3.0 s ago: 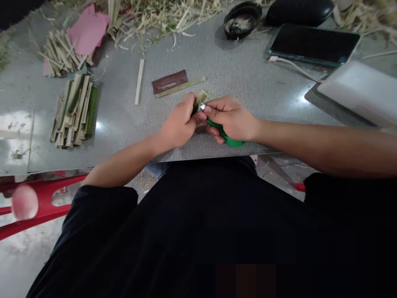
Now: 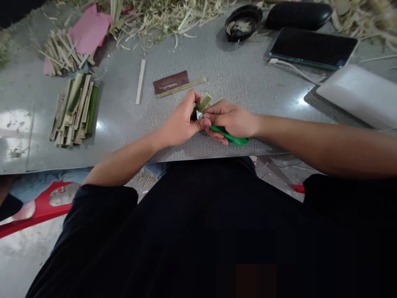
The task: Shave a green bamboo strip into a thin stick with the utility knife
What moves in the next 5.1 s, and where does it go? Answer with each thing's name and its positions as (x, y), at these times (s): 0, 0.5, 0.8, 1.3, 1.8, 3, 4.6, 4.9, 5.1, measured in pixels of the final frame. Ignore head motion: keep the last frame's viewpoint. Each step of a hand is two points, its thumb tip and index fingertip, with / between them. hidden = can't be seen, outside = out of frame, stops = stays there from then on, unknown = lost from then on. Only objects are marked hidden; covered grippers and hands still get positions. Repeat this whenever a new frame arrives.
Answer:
left hand: (219, 117)/(198, 110) (219, 114)/(197, 109) (214, 118)/(198, 109) (214, 120)/(197, 109) (216, 121)/(197, 108) (214, 124)/(199, 110) (213, 124)/(199, 111) (212, 118)/(199, 110) (215, 118)/(199, 110)

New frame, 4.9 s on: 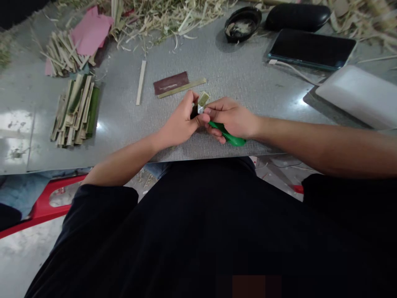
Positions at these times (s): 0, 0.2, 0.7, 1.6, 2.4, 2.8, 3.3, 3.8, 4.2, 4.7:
left hand: (211, 119)/(198, 110) (215, 119)/(199, 111) (212, 119)/(197, 111) (212, 119)/(198, 113) (219, 109)/(199, 108) (216, 110)/(194, 110) (214, 110)/(194, 109) (220, 112)/(194, 109) (220, 120)/(188, 107) (224, 120)/(191, 110)

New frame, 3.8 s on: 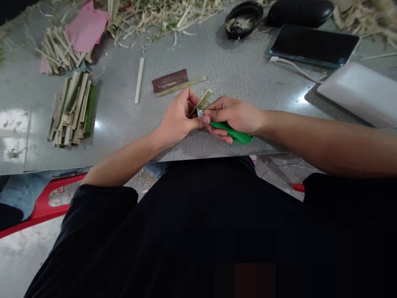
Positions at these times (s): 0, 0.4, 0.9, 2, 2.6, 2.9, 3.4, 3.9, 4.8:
left hand: (220, 111)/(194, 108) (221, 119)/(188, 106) (225, 119)/(191, 108) (223, 122)/(190, 109) (223, 122)/(191, 107) (224, 120)/(190, 108) (221, 120)/(188, 105) (221, 122)/(190, 108) (222, 110)/(190, 107)
right hand: (189, 115)/(212, 125) (186, 103)/(208, 123) (187, 113)/(208, 126) (186, 110)/(210, 127) (185, 107)/(209, 126) (187, 115)/(209, 127) (184, 108)/(209, 124) (188, 112)/(207, 125) (188, 111)/(209, 125)

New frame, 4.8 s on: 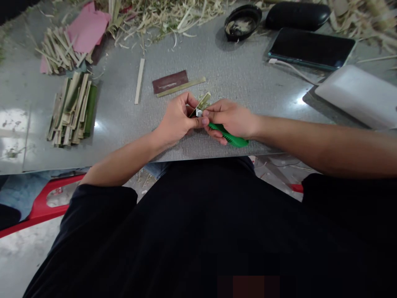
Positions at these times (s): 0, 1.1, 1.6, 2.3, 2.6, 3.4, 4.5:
green utility knife: (222, 130) (220, 127) (220, 125) (227, 111) (223, 123) (227, 121) (232, 98)
green bamboo strip: (197, 108) (195, 107) (196, 106) (190, 114) (190, 118) (192, 106) (186, 90)
left hand: (222, 111)/(190, 108) (224, 111)/(190, 108) (223, 104)/(190, 109) (199, 108)/(191, 104) (199, 112)/(196, 107) (192, 108)/(195, 104) (195, 85)/(188, 87)
right hand: (188, 112)/(209, 125) (187, 106)/(209, 125) (190, 102)/(208, 122) (198, 77)/(212, 105) (190, 104)/(209, 122) (200, 107)/(215, 116) (212, 81)/(216, 94)

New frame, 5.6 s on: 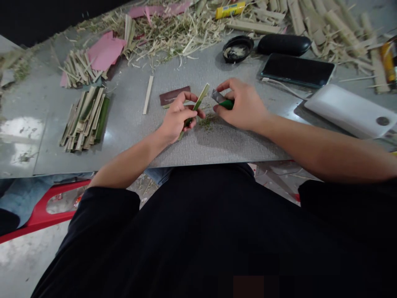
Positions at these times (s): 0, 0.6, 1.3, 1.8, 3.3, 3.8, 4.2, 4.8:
green utility knife: (227, 103) (230, 94) (239, 91) (258, 76) hidden (225, 136) (224, 133) (222, 134)
green bamboo strip: (194, 109) (193, 110) (194, 110) (193, 110) (196, 110) (203, 114) stops
left hand: (196, 113)/(195, 102) (194, 115)/(190, 104) (194, 116)/(191, 106) (194, 113)/(191, 105) (196, 117)/(191, 107) (210, 124)/(199, 115) (217, 115)/(195, 110) (217, 111)/(194, 113)
right hand: (212, 112)/(216, 98) (225, 65)/(227, 85) (237, 46)/(237, 75) (285, 2)/(259, 67) (203, 120)/(221, 128) (194, 132)/(211, 133) (196, 118)/(210, 128) (193, 116)/(209, 128)

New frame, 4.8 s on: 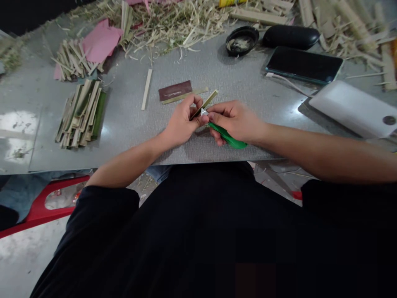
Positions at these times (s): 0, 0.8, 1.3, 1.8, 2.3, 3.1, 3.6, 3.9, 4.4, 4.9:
left hand: (218, 107)/(195, 109) (219, 108)/(194, 108) (215, 117)/(192, 111) (216, 121)/(194, 109) (217, 121)/(197, 111) (219, 119)/(194, 110) (218, 124)/(195, 110) (216, 120)/(194, 111) stops

